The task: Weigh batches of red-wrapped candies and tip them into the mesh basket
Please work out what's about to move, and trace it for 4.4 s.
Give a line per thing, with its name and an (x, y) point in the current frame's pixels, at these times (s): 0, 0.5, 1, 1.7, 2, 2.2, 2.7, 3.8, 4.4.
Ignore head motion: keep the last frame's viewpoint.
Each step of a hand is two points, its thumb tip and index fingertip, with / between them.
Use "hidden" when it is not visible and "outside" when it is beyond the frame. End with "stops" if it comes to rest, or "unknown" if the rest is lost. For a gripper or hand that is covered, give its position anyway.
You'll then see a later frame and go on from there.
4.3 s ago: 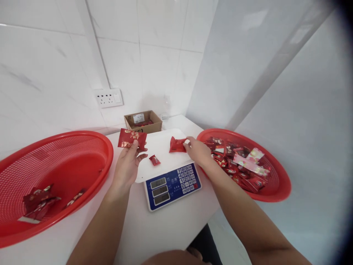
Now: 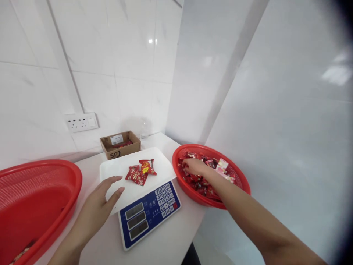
dark red packet with white logo: hidden hidden hidden (179, 163) (143, 190) (157, 175) (155, 176) (152, 178) (152, 178)
red candy with pale lettering: hidden hidden hidden (164, 172) (125, 200) (113, 191) (105, 188) (106, 188) (112, 193)
small red square candy: hidden hidden hidden (169, 179) (136, 210) (123, 199) (117, 196) (117, 195) (123, 201)
left hand: (122, 187)/(121, 177) (125, 192)/(126, 183) (120, 190)/(122, 183) (132, 197)/(129, 178) (135, 198)/(134, 181) (120, 188)/(120, 174) (110, 185)/(111, 173) (110, 183)/(113, 175) (121, 193)/(123, 187)
right hand: (184, 170)/(181, 166) (189, 186)/(179, 176) (189, 173)/(184, 176) (169, 165)/(166, 159) (137, 190)/(129, 186) (149, 178)/(144, 172) (157, 172)/(153, 169) (153, 173)/(152, 173) (145, 189)/(142, 180)

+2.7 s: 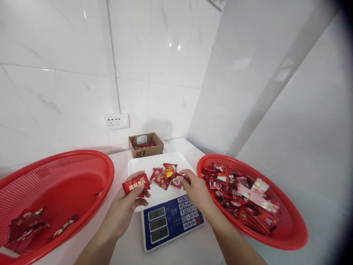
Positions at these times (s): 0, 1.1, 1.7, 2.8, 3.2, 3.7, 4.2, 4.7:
red candy with pale lettering: (136, 184) (137, 184) (143, 191) outside (194, 252) (222, 194) (210, 188) (209, 188)
small red square candy: (146, 194) (146, 193) (151, 200) hidden hidden hidden hidden hidden
red mesh basket: (51, 204) (51, 204) (51, 204) (51, 204) (51, 204) (51, 204) (25, 221) (47, 206)
left hand: (142, 182)/(140, 170) (142, 180)/(142, 172) (151, 193)/(151, 187) outside/(207, 226) (184, 260)/(196, 216) unknown
right hand: (182, 178)/(178, 174) (178, 179)/(176, 177) (171, 193)/(167, 183) outside/(178, 236) (191, 258)/(176, 240) (219, 195)/(212, 185) (208, 187)/(202, 179) (208, 189)/(202, 181)

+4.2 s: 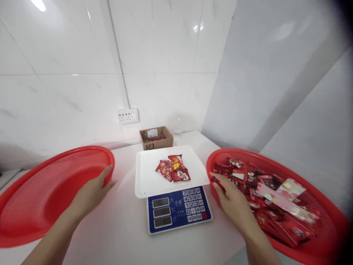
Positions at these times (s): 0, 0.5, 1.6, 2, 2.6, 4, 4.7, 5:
red square packet with gold pattern: (165, 169) (167, 168) (116, 174) stops
red packet with yellow picture: (176, 163) (176, 163) (178, 160) hidden hidden (90, 183) stops
dark red packet with white logo: (181, 175) (181, 175) (183, 176) (176, 165) (88, 204) stops
red candy with pale lettering: (218, 184) (217, 184) (217, 185) (216, 183) (219, 183) (176, 161) (177, 163) (177, 163)
red mesh basket: (55, 193) (62, 185) stops
left hand: (118, 177)/(116, 165) (171, 175)/(169, 161) (180, 185)/(183, 161) (172, 170)/(174, 165) (112, 171)/(113, 162) (156, 177)/(156, 164) (157, 177)/(157, 165) (158, 179)/(159, 167)
right hand: (215, 182)/(210, 174) (215, 184)/(209, 176) (215, 184)/(210, 176) (215, 185)/(210, 177) (217, 183)/(213, 175) (178, 165)/(177, 161) (212, 161)/(211, 162) unknown

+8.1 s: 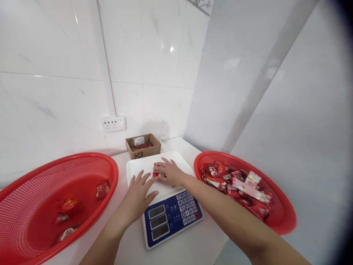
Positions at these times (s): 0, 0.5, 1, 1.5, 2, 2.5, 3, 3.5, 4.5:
small red and cream candy: hidden hidden hidden hidden hidden hidden (203, 163) (181, 165) (179, 167)
small dark red candy: hidden hidden hidden hidden hidden hidden hidden (191, 165) (181, 173)
right hand: (155, 178)/(153, 170) (176, 182)/(170, 172) (197, 166)/(194, 167) (210, 196)/(204, 183) (210, 198)/(202, 189) unknown

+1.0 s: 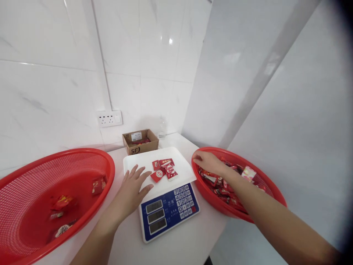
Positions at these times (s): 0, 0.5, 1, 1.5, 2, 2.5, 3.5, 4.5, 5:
small red and cream candy: hidden hidden hidden hidden (201, 159) (178, 161) stops
small dark red candy: hidden hidden hidden hidden hidden (188, 161) (178, 169) stops
right hand: (195, 161)/(192, 162) (207, 190)/(201, 178) (206, 193)/(198, 184) unknown

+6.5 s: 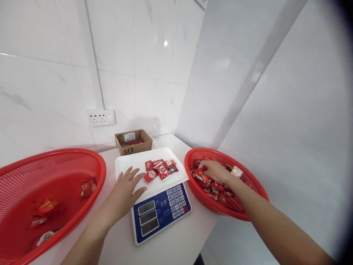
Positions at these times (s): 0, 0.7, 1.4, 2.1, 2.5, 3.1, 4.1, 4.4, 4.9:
red candy with round white logo: (151, 175) (151, 175) (151, 175) (151, 175) (151, 175) (151, 175) (151, 175) (144, 175) (149, 197)
small red and white candy: (203, 168) (163, 157) stops
orange-red candy: hidden (148, 175) (137, 172) (148, 179) (196, 258) (208, 258) (209, 196) (209, 198) hidden
left hand: (144, 186)/(146, 175) (147, 178)/(149, 168) (138, 174)/(139, 172) (151, 185)/(146, 181) outside outside (152, 181)/(153, 173) (145, 181)/(144, 175) (146, 205)/(142, 201)
right hand: (205, 173)/(201, 172) (158, 165)/(161, 161) (169, 155)/(168, 154) (201, 176)/(199, 166) (197, 263)/(191, 259) (205, 264)/outside (204, 198)/(202, 186) stops

